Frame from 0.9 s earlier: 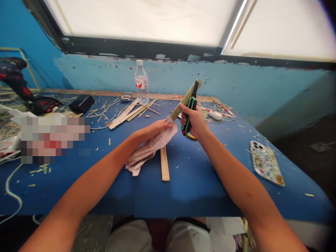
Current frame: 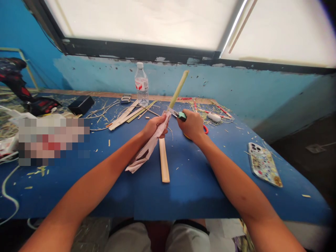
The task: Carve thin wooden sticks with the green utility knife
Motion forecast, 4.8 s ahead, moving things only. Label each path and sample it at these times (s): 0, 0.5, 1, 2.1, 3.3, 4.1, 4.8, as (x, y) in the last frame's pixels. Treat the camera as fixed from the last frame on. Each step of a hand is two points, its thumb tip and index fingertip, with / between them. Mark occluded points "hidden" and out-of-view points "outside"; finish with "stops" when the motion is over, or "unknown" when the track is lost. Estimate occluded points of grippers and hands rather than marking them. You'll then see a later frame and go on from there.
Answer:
green and black utility knife: (182, 116) (182, 117) (191, 112) (198, 108) (206, 107) (201, 108) (187, 115)
bamboo strip with green outer skin: (175, 96) (175, 100) (179, 101) (180, 105) (186, 108) (189, 106) (179, 103)
left hand: (168, 114)/(167, 123) (167, 119)/(166, 125) (169, 119)/(168, 126) (171, 121)/(170, 127) (176, 124)/(172, 130) (177, 123)/(174, 131) (169, 119)/(169, 126)
right hand: (180, 117)/(181, 120) (182, 118)/(184, 118) (188, 114)/(191, 114) (194, 111)/(197, 112) (201, 109)/(203, 110) (199, 110)/(199, 112) (183, 116)/(186, 116)

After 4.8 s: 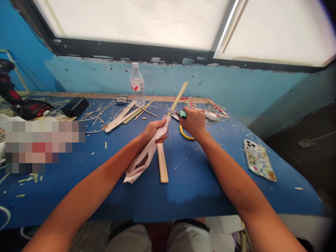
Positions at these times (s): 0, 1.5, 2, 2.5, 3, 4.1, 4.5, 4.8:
green and black utility knife: (183, 114) (189, 112) (198, 107) (210, 105) (201, 106) (197, 107) (196, 108) (190, 113)
bamboo strip with green outer skin: (175, 103) (179, 109) (179, 107) (189, 109) (177, 110) (179, 115) (163, 108) (154, 104)
crumpled pink cloth: (146, 153) (147, 156) (146, 156) (147, 156) (149, 154) (147, 157) (142, 151) (137, 147)
left hand: (165, 119)/(166, 126) (169, 123)/(168, 130) (170, 123)/(167, 130) (174, 125)/(169, 134) (168, 126)/(165, 131) (168, 126)/(166, 132) (157, 120)/(156, 124) (153, 121)/(149, 120)
right hand: (180, 115)/(183, 116) (186, 113)/(188, 114) (194, 108)/(197, 110) (207, 108)/(208, 109) (198, 109)/(198, 111) unknown

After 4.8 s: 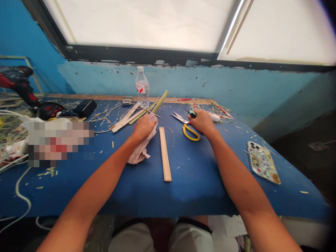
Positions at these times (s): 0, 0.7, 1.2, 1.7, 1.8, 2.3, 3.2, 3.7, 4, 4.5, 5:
green and black utility knife: (193, 115) (174, 129) (189, 112) (176, 117) (175, 117) (174, 120) (174, 119) (174, 120) (174, 120) (188, 113) (202, 107)
bamboo strip with green outer skin: (158, 106) (158, 114) (167, 107) (172, 102) (173, 101) (173, 102) (173, 103) (176, 105) (175, 105) (177, 102) (180, 108)
crumpled pink cloth: (142, 147) (143, 149) (146, 147) (149, 148) stops
left hand: (157, 122)/(153, 121) (157, 126)/(153, 124) (163, 120)/(161, 124) (168, 119)/(167, 123) (168, 120)/(166, 123) (168, 120)/(165, 125) (168, 120)/(165, 124) (169, 122)/(166, 125) (169, 122)/(166, 126) (172, 118)/(166, 128) (176, 122)/(171, 130)
right hand: (190, 117)/(191, 120) (174, 134)/(177, 135) (183, 112)/(186, 107) (172, 121)/(174, 115) (172, 122)/(173, 117) (172, 124)/(173, 121) (172, 125)/(173, 121) (172, 125)/(172, 121) (172, 125)/(172, 121) (185, 114)/(187, 116) (198, 111)/(198, 112)

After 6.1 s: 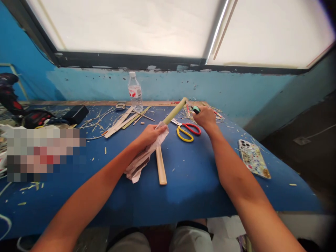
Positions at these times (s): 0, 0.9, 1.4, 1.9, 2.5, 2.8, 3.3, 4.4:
green and black utility knife: (196, 110) (199, 108) (184, 113) (192, 112) (192, 111) (209, 114) (189, 110) (196, 111)
bamboo strip with green outer skin: (173, 113) (169, 112) (171, 114) (164, 109) (171, 117) (166, 110) (168, 113) (176, 117)
crumpled pink cloth: (145, 155) (144, 156) (142, 156) (142, 152) (142, 160) (137, 161) (145, 152) (147, 145)
left hand: (170, 126)/(166, 134) (168, 125)/(164, 133) (169, 126)/(165, 135) (162, 122)/(158, 130) (166, 126)/(163, 131) (159, 123)/(156, 127) (161, 123)/(160, 132) (156, 119)/(159, 128)
right hand: (193, 115)/(192, 116) (196, 113)/(197, 114) (191, 114)/(192, 115) (190, 114)/(191, 116) (195, 114)/(195, 114) (202, 117)/(206, 117) (181, 109)/(182, 115) (188, 106)/(187, 107)

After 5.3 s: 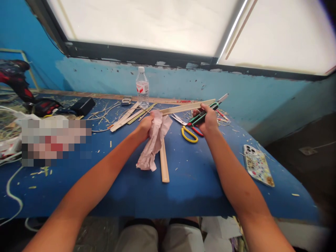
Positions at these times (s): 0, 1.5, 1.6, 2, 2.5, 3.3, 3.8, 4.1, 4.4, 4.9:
green and black utility knife: (207, 112) (215, 109) (218, 109) (209, 111) (207, 111) (202, 110) (183, 113) (176, 119) stops
bamboo strip with green outer skin: (186, 107) (193, 102) (198, 102) (190, 110) (188, 110) (185, 111) (175, 103) (173, 102) (171, 103) (172, 108)
crumpled pink cloth: hidden hidden (154, 133) hidden hidden (152, 152) (147, 150) (146, 150) stops
right hand: (201, 104)/(203, 106) (210, 99)/(210, 108) (215, 98)/(216, 107) (205, 102)/(208, 108) (201, 104)/(205, 108) (196, 101)/(198, 108) (177, 116)/(178, 108) (170, 120)/(175, 120) (168, 122)/(174, 125) (169, 121)/(176, 123)

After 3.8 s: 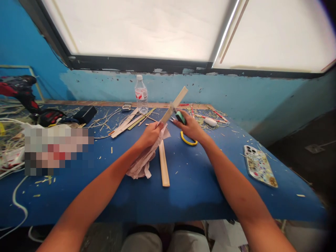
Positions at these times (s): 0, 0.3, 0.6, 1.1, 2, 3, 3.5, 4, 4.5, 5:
green and black utility knife: (181, 117) (174, 122) (171, 125) (173, 124) (172, 125) (178, 121) (177, 122) (186, 116) (203, 112) (192, 114)
bamboo strip with green outer skin: (172, 108) (170, 107) (169, 108) (170, 113) (169, 113) (171, 115) (170, 114) (172, 119) (174, 119) (170, 111)
crumpled pink cloth: (147, 155) (146, 155) (144, 157) (143, 156) (142, 158) (147, 156) (146, 157) (146, 160) (142, 163) (143, 155)
right hand: (174, 121)/(175, 112) (169, 124)/(173, 124) (166, 127)/(172, 128) (168, 125)/(175, 126) (167, 127)/(174, 130) (172, 123)/(180, 126) (173, 124)/(180, 126) (180, 116)/(187, 121) (197, 113)/(202, 119) (186, 112)/(190, 121)

